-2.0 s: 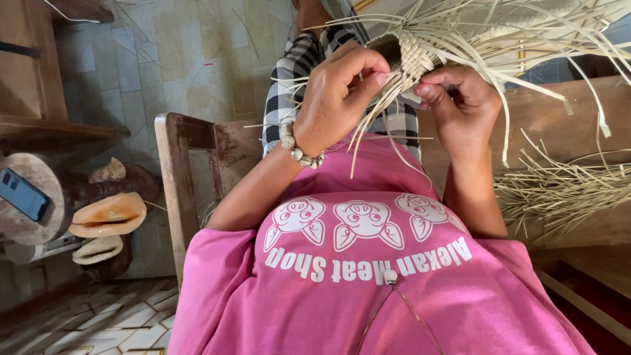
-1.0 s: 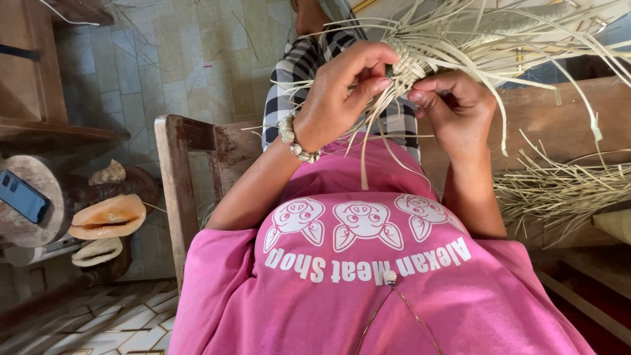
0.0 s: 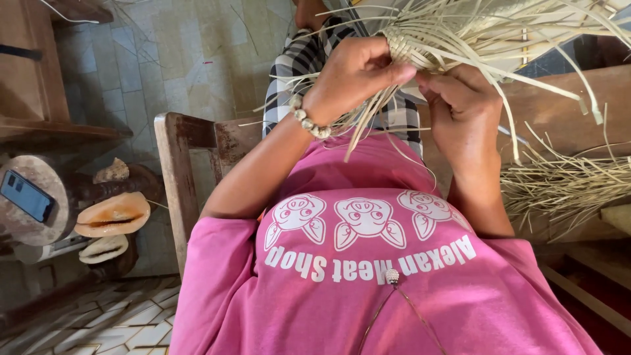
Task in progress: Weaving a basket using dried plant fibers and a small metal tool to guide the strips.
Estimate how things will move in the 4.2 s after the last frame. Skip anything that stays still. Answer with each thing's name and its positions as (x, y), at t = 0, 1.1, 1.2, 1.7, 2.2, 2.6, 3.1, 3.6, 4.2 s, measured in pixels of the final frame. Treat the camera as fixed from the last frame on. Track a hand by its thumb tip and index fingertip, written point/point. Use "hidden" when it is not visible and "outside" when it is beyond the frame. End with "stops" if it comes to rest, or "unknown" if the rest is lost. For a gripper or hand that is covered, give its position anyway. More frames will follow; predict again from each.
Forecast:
woven straw basket with loose strips: (439, 37) (391, 22) (390, 21) (433, 34) (442, 37) (433, 36) (429, 34) (436, 24) (432, 31)
thin metal weaving tool: (473, 110) hidden hidden (451, 98) (478, 68) (473, 60) (461, 59) (430, 115) (490, 58)
left hand: (411, 68)/(388, 81) (385, 35)/(371, 51) (383, 35)/(375, 50) (415, 40)/(394, 72) (409, 94)/(426, 65) (414, 84)/(416, 69) (418, 74)/(422, 75) (414, 67)/(430, 63) (389, 112)/(391, 135)
right hand: (437, 86)/(419, 78) (527, 78)/(512, 72) (524, 83)/(519, 65) (432, 84)/(430, 70) (450, 62)/(451, 71) (439, 61)/(444, 76) (435, 62)/(435, 70) (429, 68)/(437, 72) (466, 56)/(460, 62)

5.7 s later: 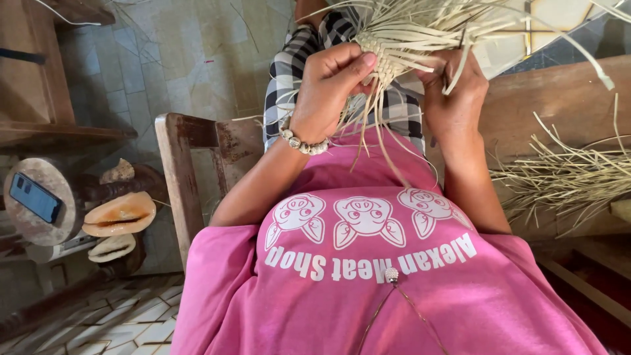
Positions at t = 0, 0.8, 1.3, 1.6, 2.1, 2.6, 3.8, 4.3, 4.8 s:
woven straw basket with loose strips: (402, 41) (424, 22) (317, 54) (325, 26) (454, 30) (451, 32) (440, 35) (440, 35) (427, 36)
thin metal weaving tool: hidden hidden (464, 91) (517, 102) (389, 115) hidden (426, 93) (420, 94) hidden
left hand: (374, 59)/(357, 82) (369, 53)/(362, 27) (243, 87)/(235, 78) (282, 54)/(273, 44) (377, 38)/(368, 49) (393, 65)/(380, 18) (383, 64)/(378, 41) (384, 61)/(370, 72) (378, 66)/(363, 81)
right hand: (428, 66)/(433, 68) (426, 79)/(425, 82) (556, 36)/(553, 36) (599, 55)/(600, 65) (424, 114)/(422, 103) (429, 81)/(413, 61) (433, 96)/(407, 73) (423, 92)/(399, 73) (410, 90)/(394, 76)

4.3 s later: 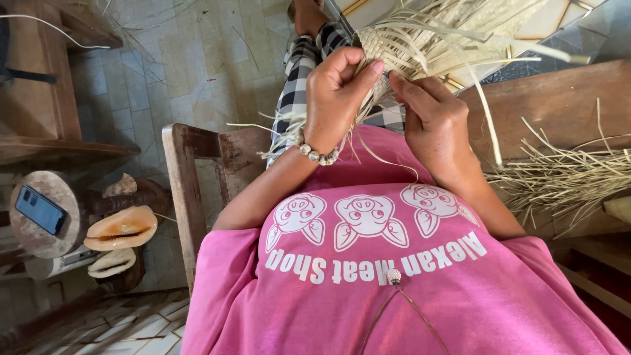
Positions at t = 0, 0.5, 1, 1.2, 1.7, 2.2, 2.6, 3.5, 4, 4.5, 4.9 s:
woven straw basket with loose strips: (429, 41) (418, 43) (421, 48) (420, 47) (410, 51) (422, 57) (425, 54) (410, 56) stops
thin metal weaving tool: (414, 95) hidden hidden hidden (437, 116) (427, 114) (419, 112) (433, 114) (433, 114) (414, 105) (432, 109)
left hand: (380, 65)/(368, 76) (375, 70)/(362, 84) (369, 66)/(356, 91) (372, 71)/(359, 94) (368, 78)/(355, 100) (370, 78)/(358, 99) (369, 78)/(351, 102) (357, 71)/(347, 103) (359, 73)/(346, 101) (364, 75)/(354, 101) (362, 76)/(359, 97)
right hand: (417, 93)/(394, 76) (405, 92)/(390, 79) (400, 89)/(387, 82) (403, 93)/(387, 85) (396, 93)/(382, 89) (403, 103)/(381, 87) (413, 105)/(390, 89) (397, 92)/(385, 89) (393, 93)/(384, 89) (396, 89)/(380, 86) (402, 88)/(383, 87)

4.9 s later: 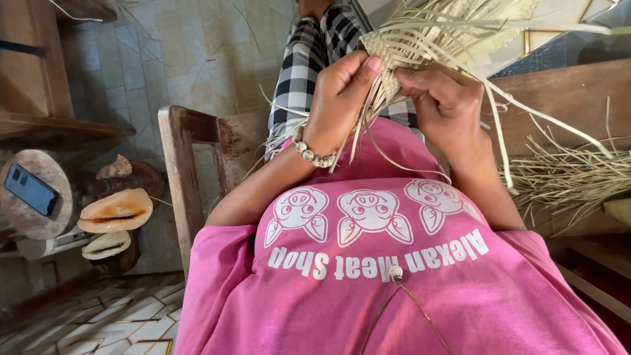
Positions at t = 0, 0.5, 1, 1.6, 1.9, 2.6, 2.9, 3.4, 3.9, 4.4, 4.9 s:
thin metal weaving tool: (449, 104) (450, 102) (444, 109) (442, 107) (446, 101) (434, 95) (440, 101) (440, 122) (434, 100) (461, 100) (472, 101)
left hand: (378, 64)/(372, 88) (380, 67)/(365, 91) (366, 60)/(352, 97) (378, 80)/(366, 84) (374, 80)/(362, 87) (372, 73)/(367, 87) (368, 71)/(360, 88) (368, 73)/(351, 96) (379, 74)/(364, 94) (381, 80)/(370, 92) (383, 72)/(376, 79)
right hand: (418, 79)/(399, 77) (411, 79)/(400, 83) (401, 83)/(399, 87) (402, 82)/(399, 86) (405, 79)/(397, 84) (405, 79)/(401, 84) (405, 82)/(399, 85) (407, 88)/(396, 90) (407, 89)/(404, 94) (415, 83)/(410, 83) (426, 84)/(414, 80)

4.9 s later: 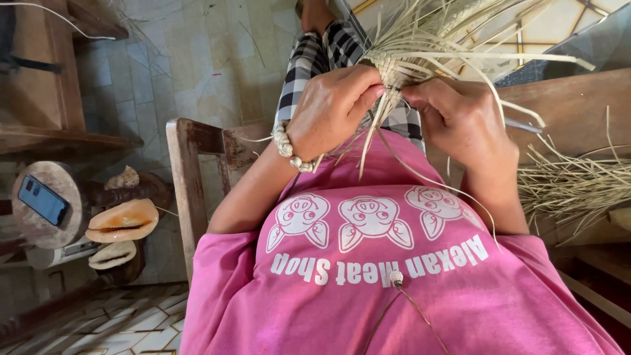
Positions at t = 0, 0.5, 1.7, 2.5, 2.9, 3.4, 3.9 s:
woven straw basket with loose strips: (429, 51) (430, 63) (434, 49) (457, 49) (459, 39) (454, 35) (444, 40)
left hand: (378, 83)/(372, 89) (385, 91)/(376, 105) (407, 69)/(375, 92) (415, 66)/(423, 71) (410, 64)/(414, 63) (386, 54)/(412, 49) (399, 79)/(402, 77)
right hand: (421, 93)/(409, 90) (417, 102)/(417, 102) (409, 89)/(419, 90) (429, 68)/(441, 74) (422, 74)/(434, 79) (417, 76)/(429, 80) (409, 79)/(420, 81)

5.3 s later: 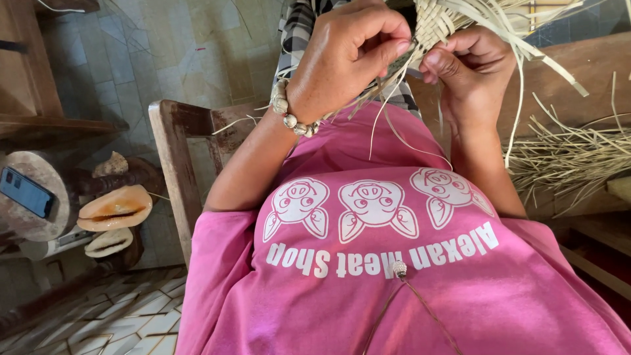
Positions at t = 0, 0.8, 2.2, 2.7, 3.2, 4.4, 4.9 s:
woven straw basket with loose strips: (449, 16) (448, 21) (441, 24) (441, 26) (428, 23) outside (463, 18)
thin metal weaving tool: hidden hidden (431, 71) hidden hidden hidden (477, 89)
left hand: (405, 39)/(401, 49) (405, 41)/(400, 55) (398, 49)/(393, 58) (405, 57)/(394, 57) (393, 27)/(383, 48) (407, 14)/outside (404, 19)/(394, 18)
right hand: (426, 49)/(440, 53) (428, 52)/(441, 55) (422, 62)/(435, 58) (420, 66)/(432, 63) (421, 61)/(420, 57) (535, 92)/(519, 77) (449, 57)/(429, 41)

